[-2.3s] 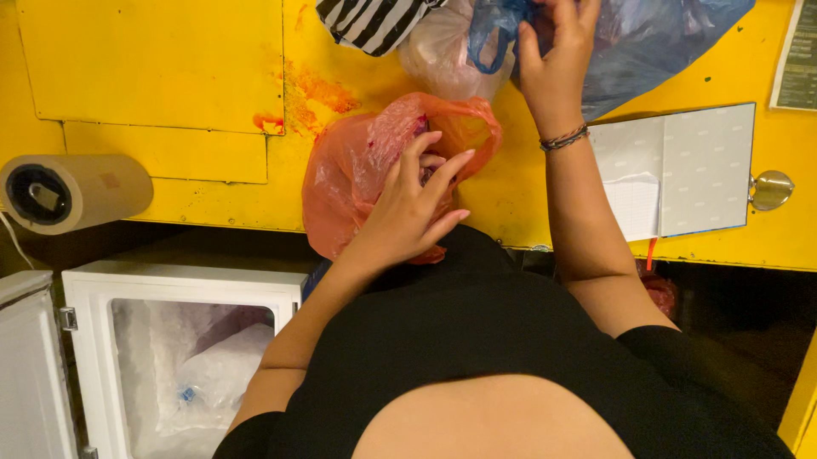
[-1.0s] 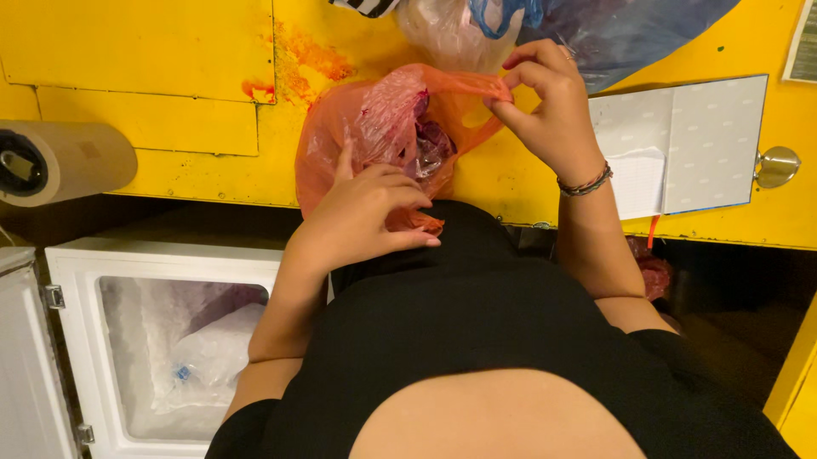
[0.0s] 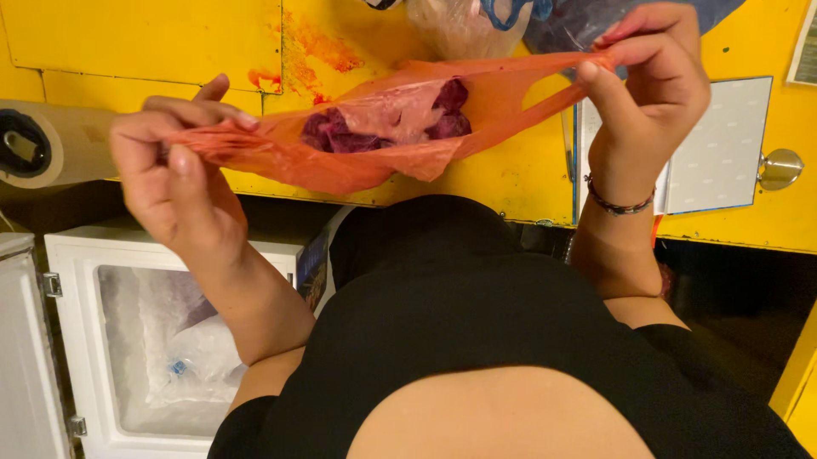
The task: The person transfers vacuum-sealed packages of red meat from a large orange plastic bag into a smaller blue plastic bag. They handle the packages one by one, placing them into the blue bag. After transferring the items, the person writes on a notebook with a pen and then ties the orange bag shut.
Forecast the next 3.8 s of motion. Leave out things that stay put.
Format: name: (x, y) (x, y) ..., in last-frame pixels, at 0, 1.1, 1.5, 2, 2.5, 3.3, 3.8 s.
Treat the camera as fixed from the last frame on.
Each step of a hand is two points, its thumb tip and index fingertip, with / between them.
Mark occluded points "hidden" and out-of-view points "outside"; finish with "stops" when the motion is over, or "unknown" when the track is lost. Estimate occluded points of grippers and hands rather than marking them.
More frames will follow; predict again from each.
orange plastic bag: (389, 125) (423, 144) (400, 140) (399, 141) (401, 138) stops
left hand: (190, 144)/(192, 139) (382, 134)/(373, 103) (426, 156)/(444, 128) (456, 178)/(437, 98) (414, 160)/(413, 84) (409, 140)/(411, 102) (410, 142)/(412, 101)
right hand: (578, 62)/(598, 69) (476, 147)/(486, 107) (443, 171)/(437, 106) (452, 146)/(435, 140) (444, 159)/(438, 169) (444, 154)/(439, 135) (431, 135)/(451, 123)

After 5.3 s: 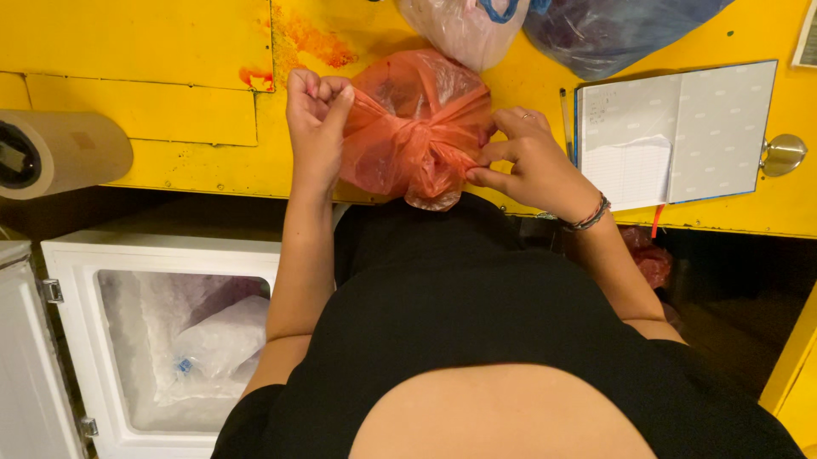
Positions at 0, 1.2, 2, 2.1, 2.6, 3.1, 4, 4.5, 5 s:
orange plastic bag: (412, 128) (402, 135) (388, 120) (382, 114) (364, 92) (355, 74) (349, 73) (374, 34) (374, 34)
left hand: (350, 90)/(319, 92) (369, 162)/(296, 148) (360, 125)/(307, 105) (353, 118)/(302, 100) (326, 96)/(282, 84) (318, 69)/(277, 55) (328, 88)/(286, 74) (365, 119)/(341, 117) (446, 165)/(414, 165)
right hand: (470, 180)/(479, 168) (470, 173)/(488, 124) (458, 149)/(455, 141) (451, 146)/(450, 139) (430, 130)/(430, 125) (420, 113)/(419, 114) (425, 123)/(447, 94) (450, 142)/(450, 116) (474, 162)/(460, 153)

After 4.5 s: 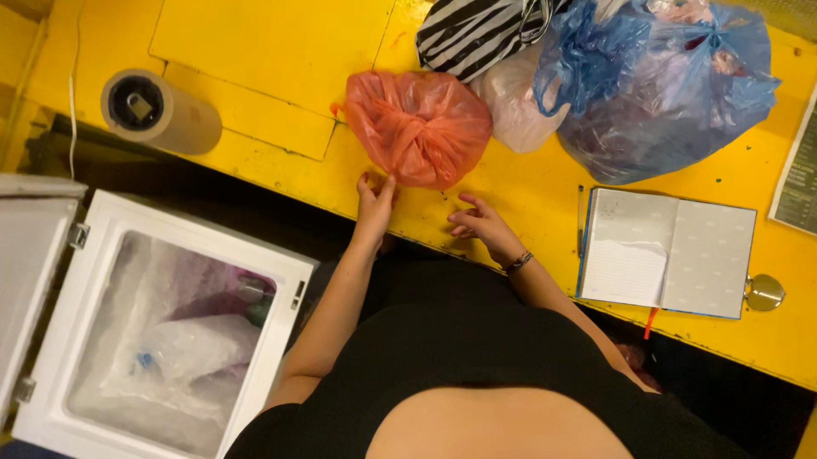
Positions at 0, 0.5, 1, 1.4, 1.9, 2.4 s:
left hand: (391, 179)/(370, 172) (446, 236)/(418, 229) (435, 249)/(443, 240) (413, 269)/(445, 245) (422, 302)/(437, 276) (441, 351)/(441, 324)
right hand: (456, 217)/(460, 198) (473, 240)/(461, 229) (465, 303)/(431, 251) (481, 307)/(437, 270) (505, 292)/(449, 280) (509, 281)/(454, 282)

